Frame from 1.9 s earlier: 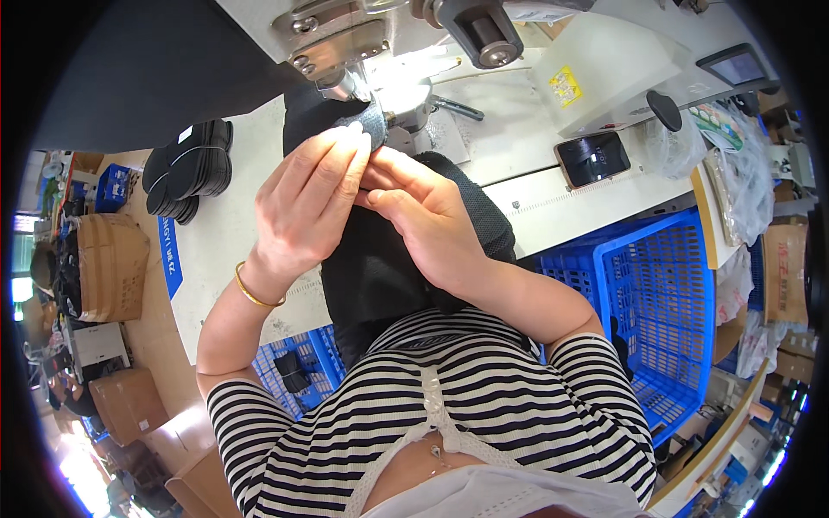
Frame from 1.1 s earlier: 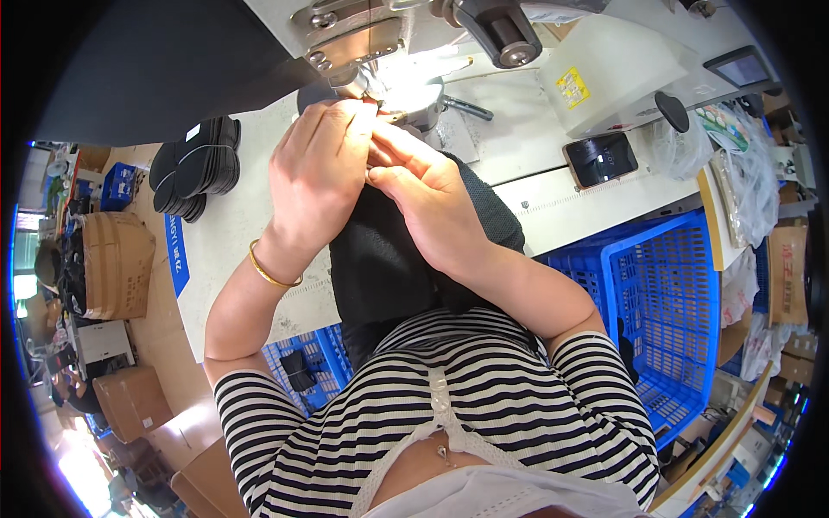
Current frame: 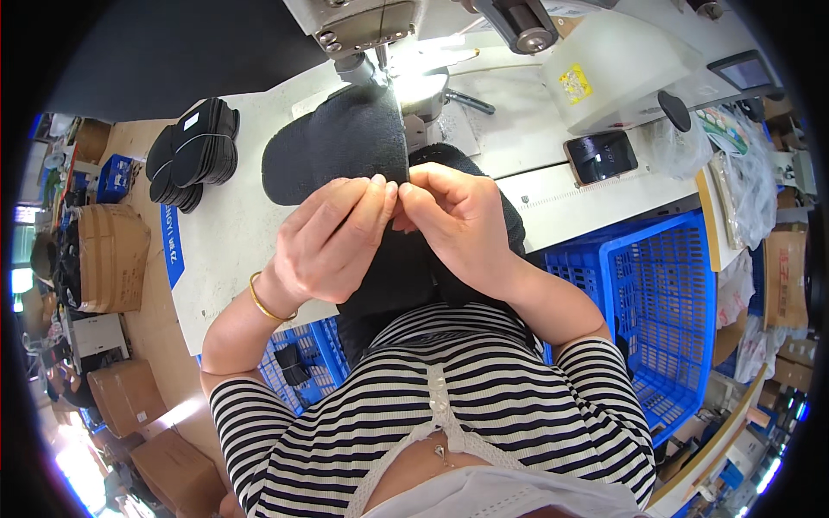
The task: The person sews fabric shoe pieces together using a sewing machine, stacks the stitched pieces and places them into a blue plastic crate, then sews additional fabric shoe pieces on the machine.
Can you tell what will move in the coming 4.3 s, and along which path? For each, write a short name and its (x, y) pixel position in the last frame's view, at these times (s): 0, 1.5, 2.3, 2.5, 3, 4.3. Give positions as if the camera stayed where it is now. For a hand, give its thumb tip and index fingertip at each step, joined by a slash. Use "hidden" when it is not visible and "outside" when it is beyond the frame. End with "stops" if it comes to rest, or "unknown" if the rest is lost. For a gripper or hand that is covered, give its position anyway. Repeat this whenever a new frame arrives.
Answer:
black layered fabric shoe piece: (337, 145) (330, 116) (342, 130) (336, 118) (331, 103) (516, 152)
black fabric shoe piece: (389, 272) (389, 272) (389, 272) (389, 272) (389, 272) (343, 223)
left hand: (372, 208)/(392, 187) (356, 124)/(371, 93) (370, 194)/(391, 148) (372, 168)/(390, 128) (368, 151)/(383, 104) (336, 207)/(322, 168)
right hand: (402, 187)/(401, 205) (402, 149)/(383, 159) (398, 168)/(389, 180) (398, 158)/(393, 175) (390, 140)/(388, 162) (521, 175)/(530, 146)

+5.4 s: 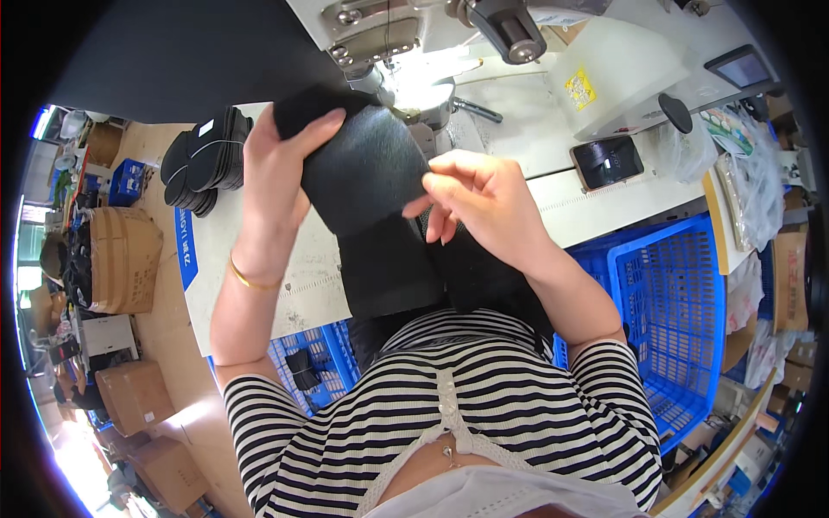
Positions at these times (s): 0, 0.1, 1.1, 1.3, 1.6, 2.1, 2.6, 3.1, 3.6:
black fabric shoe piece: (356, 162) (359, 147) (365, 124) (364, 121) (360, 116) (343, 106) (340, 107) (337, 135) (357, 150)
left hand: (336, 116)/(324, 90) (338, 86)/(329, 73) (370, 175)/(385, 144) (370, 180)/(387, 144) (368, 178)/(384, 140) (365, 151)/(379, 115) (376, 145)/(381, 120) (354, 163)/(382, 122) (377, 194)/(393, 175)
right hand: (428, 180)/(418, 183) (428, 149)/(417, 163) (402, 183)/(378, 154) (396, 193)/(370, 155) (387, 194)/(363, 150) (376, 166)/(359, 115) (379, 163)/(364, 111) (387, 172)/(367, 130) (419, 190)/(405, 200)

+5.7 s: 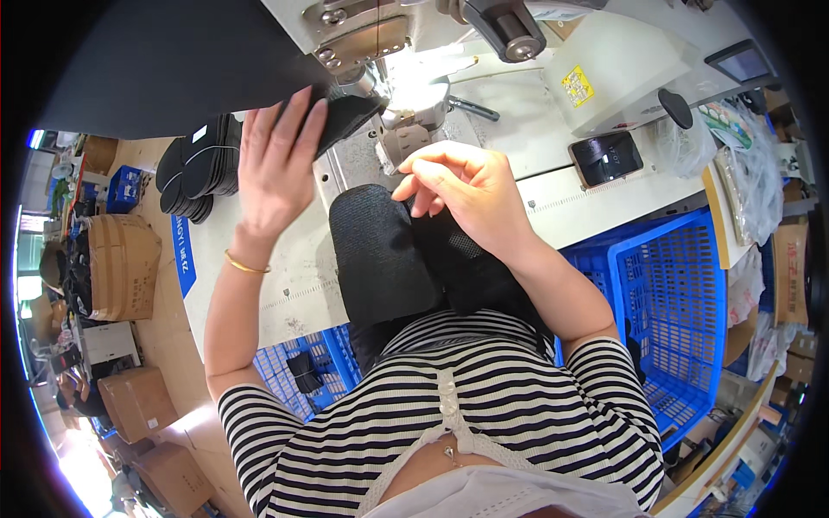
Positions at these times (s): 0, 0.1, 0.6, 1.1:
black fabric shoe piece: (334, 119) (337, 114) (353, 129) (339, 131)
left hand: (313, 139)/(328, 104) (304, 162)/(328, 121) (346, 168)/(345, 106) (347, 179)/(374, 135)
right hand: (414, 167)/(400, 172) (400, 173)/(384, 165) (387, 170)/(376, 149) (379, 180)/(376, 192)

